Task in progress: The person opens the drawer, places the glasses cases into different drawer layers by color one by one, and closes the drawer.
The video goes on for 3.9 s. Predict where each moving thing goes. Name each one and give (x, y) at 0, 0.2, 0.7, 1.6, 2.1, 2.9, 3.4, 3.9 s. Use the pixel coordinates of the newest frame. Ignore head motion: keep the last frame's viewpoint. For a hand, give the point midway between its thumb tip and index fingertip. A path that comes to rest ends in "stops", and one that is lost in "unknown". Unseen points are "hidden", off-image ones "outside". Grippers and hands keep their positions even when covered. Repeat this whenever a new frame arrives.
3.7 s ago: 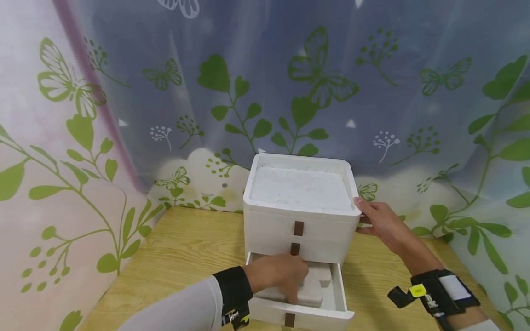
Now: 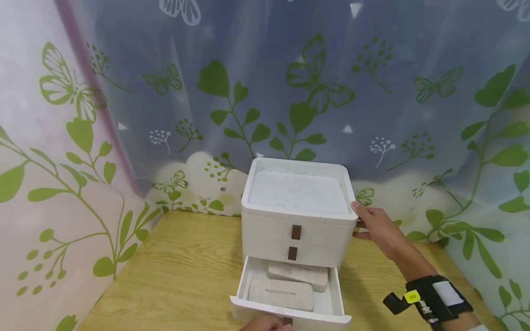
white plastic drawer with brown pull tab: (289, 315) (290, 315) (290, 312) (291, 294) (291, 284) (291, 273) stops
pale pink glasses case with lettering: (281, 293) (281, 293) (281, 293) (283, 274) (283, 268) hidden hidden hidden
left hand: (287, 326) (289, 322) (288, 319) (291, 301) (291, 289) (292, 275) (291, 273) (282, 274)

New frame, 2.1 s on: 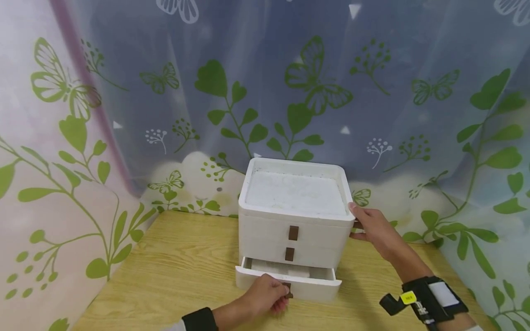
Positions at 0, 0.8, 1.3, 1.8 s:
white plastic drawer with brown pull tab: (288, 285) (288, 274) stops
left hand: (288, 290) (288, 276) (288, 273) (278, 275)

